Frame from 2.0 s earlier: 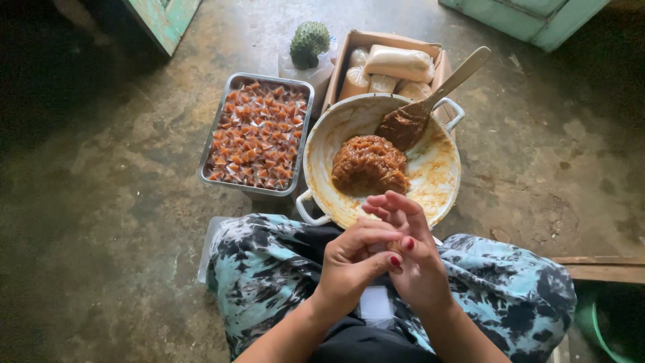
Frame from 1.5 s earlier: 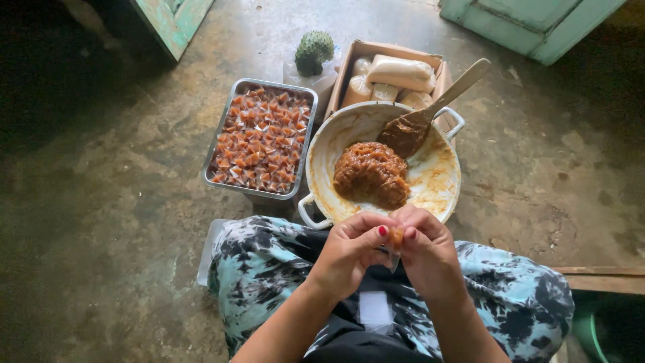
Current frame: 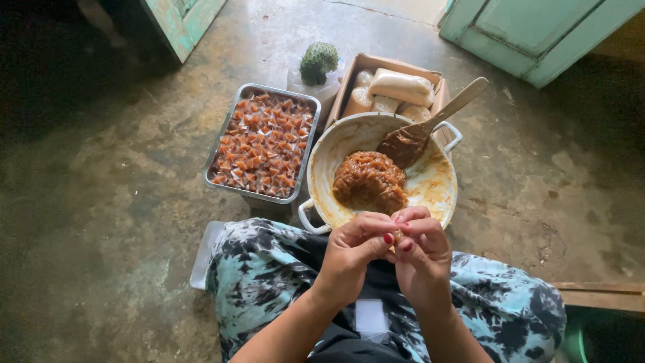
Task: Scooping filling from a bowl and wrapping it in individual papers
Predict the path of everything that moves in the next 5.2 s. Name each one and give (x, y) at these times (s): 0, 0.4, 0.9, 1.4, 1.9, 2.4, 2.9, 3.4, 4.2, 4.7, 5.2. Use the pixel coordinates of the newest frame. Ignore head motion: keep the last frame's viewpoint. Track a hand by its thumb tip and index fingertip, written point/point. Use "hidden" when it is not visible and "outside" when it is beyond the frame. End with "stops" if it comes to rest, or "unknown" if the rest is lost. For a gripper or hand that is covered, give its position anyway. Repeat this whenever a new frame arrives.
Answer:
brown sweet in clear wrapper: (397, 239) (400, 234) (400, 229) (397, 232) (405, 233) (407, 234) (406, 233) (403, 232) (407, 239) (406, 238) (392, 214)
left hand: (389, 240)/(393, 231) (395, 242)/(397, 231) (395, 236)/(394, 230) (386, 225)/(381, 210) (398, 240)/(397, 233) (403, 240)/(403, 229) (402, 240)/(402, 233) (395, 233)/(396, 211) (403, 247)/(402, 236) (402, 247)/(401, 240) (381, 217)/(386, 205)
right hand: (407, 243)/(406, 232) (409, 241)/(408, 236) (406, 234)/(404, 232) (415, 228)/(407, 227) (413, 242)/(413, 239) (414, 240)/(412, 234) (412, 242)/(410, 236) (425, 230)/(408, 207) (414, 247)/(413, 241) (411, 244)/(409, 244) (398, 222)/(403, 201)

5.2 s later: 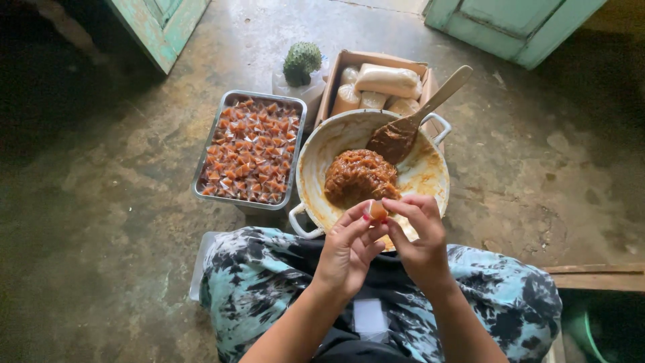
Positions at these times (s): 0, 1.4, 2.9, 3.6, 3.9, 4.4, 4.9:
brown sweet in clear wrapper: (378, 212) (392, 228) (384, 230) (298, 187) hidden hidden hidden
small metal spoon: hidden hidden hidden (388, 228) (388, 228) (394, 227) (378, 204)
left hand: (368, 216)/(373, 202) (386, 236)/(388, 226) (384, 247)/(380, 237) (294, 188)/(295, 182) (230, 152)/(227, 134) (268, 244)/(246, 219) (340, 268)/(346, 250)
right hand: (385, 219)/(387, 198) (402, 237)/(400, 232) (394, 248)/(392, 239) (411, 222)/(412, 206) (417, 217)/(418, 206) (420, 250)/(414, 242) (394, 221)/(388, 216)

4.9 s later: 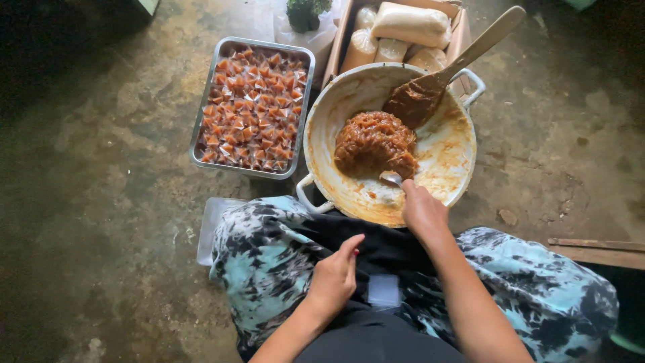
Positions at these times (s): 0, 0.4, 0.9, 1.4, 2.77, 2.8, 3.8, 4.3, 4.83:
small metal spoon: (396, 182) (381, 162) (381, 164) (382, 168) (381, 185) (382, 183) (385, 183) (391, 186) (385, 179)
left hand: (354, 255)/(361, 237) (378, 291)/(381, 266) (380, 291)/(378, 281) (373, 288)/(375, 286) (376, 291)/(383, 289) stops
right hand: (413, 201)/(406, 195) (387, 189)/(385, 165) (392, 189)/(388, 168) (394, 193)/(388, 172) (396, 196)/(387, 187) (397, 194)/(389, 187) (402, 195)/(393, 188) (405, 206)/(397, 195) (401, 193)/(391, 182)

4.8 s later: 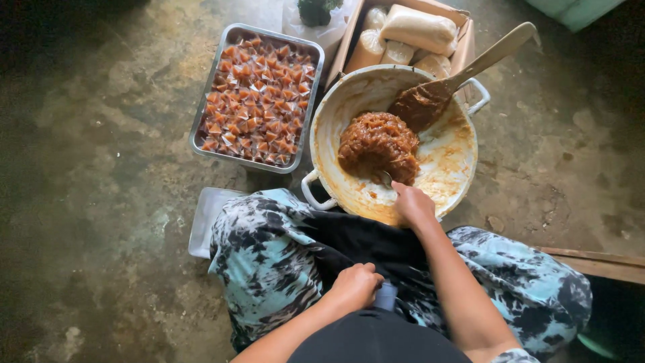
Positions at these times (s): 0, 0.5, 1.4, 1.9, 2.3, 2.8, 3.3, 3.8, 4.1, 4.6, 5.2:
small metal spoon: (387, 180) (387, 192) (402, 195) (390, 191) (392, 193) (400, 195) (380, 186) (388, 185) (387, 190) (381, 181) (382, 185)
right hand: (402, 195)/(392, 184) (404, 208)/(392, 198) (418, 209)/(416, 205) (410, 210)/(397, 191) (417, 210)/(399, 193) (420, 211)/(415, 215) (395, 201)/(386, 191) (402, 202)/(394, 200) (401, 206)/(391, 204) (396, 197)/(385, 184) (392, 197)/(384, 189)

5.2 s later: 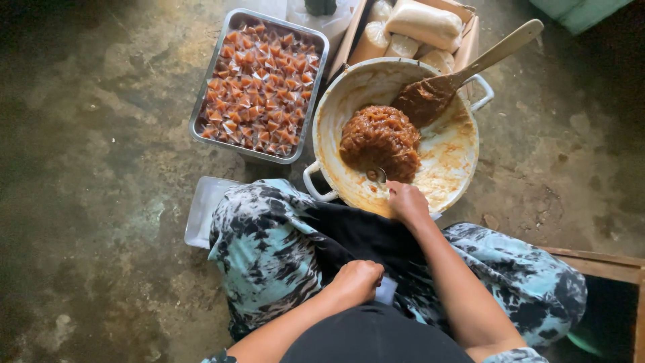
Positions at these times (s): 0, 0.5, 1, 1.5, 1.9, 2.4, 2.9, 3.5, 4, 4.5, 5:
small metal spoon: (383, 178) (405, 181) (430, 194) (429, 223) (419, 238) (423, 243) (435, 226) (445, 204) (414, 198) (468, 226) (468, 226)
clear plastic wrapper sheet: hidden (371, 269) (361, 242) (378, 213) (384, 218) (385, 220) (378, 214) (363, 207) (362, 205) (377, 219) (394, 219)
small dollop of brown filling: (372, 174) (382, 164) (396, 169) (393, 200) (386, 209) (385, 213) (379, 210) (364, 203) (364, 202) (378, 218) (394, 217)
left hand: (369, 287)/(375, 283) (371, 270)/(372, 269) (352, 237)/(367, 231) (377, 220)/(377, 192) (386, 228)/(379, 189) (382, 231)/(377, 191) (375, 218)/(363, 186) (358, 217)/(347, 182) (349, 203)/(350, 188) (365, 209)/(368, 204) (387, 233)/(387, 204)
right hand: (393, 191)/(385, 183) (412, 193)/(404, 182) (428, 211)/(421, 195) (425, 245)/(419, 228) (416, 250)/(411, 234) (414, 255)/(410, 239) (429, 244)/(427, 229) (444, 228)/(445, 210) (409, 199)/(406, 192) (392, 226)/(387, 211) (410, 224)/(400, 197)

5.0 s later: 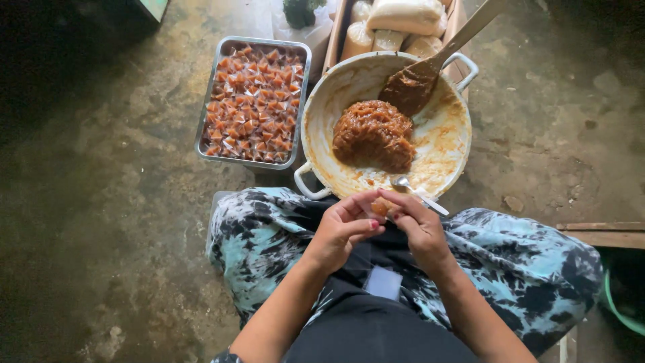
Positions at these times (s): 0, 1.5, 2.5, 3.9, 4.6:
clear plastic wrapper sheet: (381, 209) (397, 220) (395, 238) (396, 230) (397, 221)
small dollop of brown filling: (381, 207) (385, 220) hidden (396, 221) (394, 214)
left hand: (377, 224)/(376, 195) (387, 225)/(392, 206) (395, 233)/(405, 221) (385, 212)/(387, 211) (382, 213)/(388, 202)
right hand: (397, 212)/(382, 186) (412, 230)/(416, 220) (403, 224)/(378, 190) (406, 212)/(404, 217) (401, 227)/(399, 208)

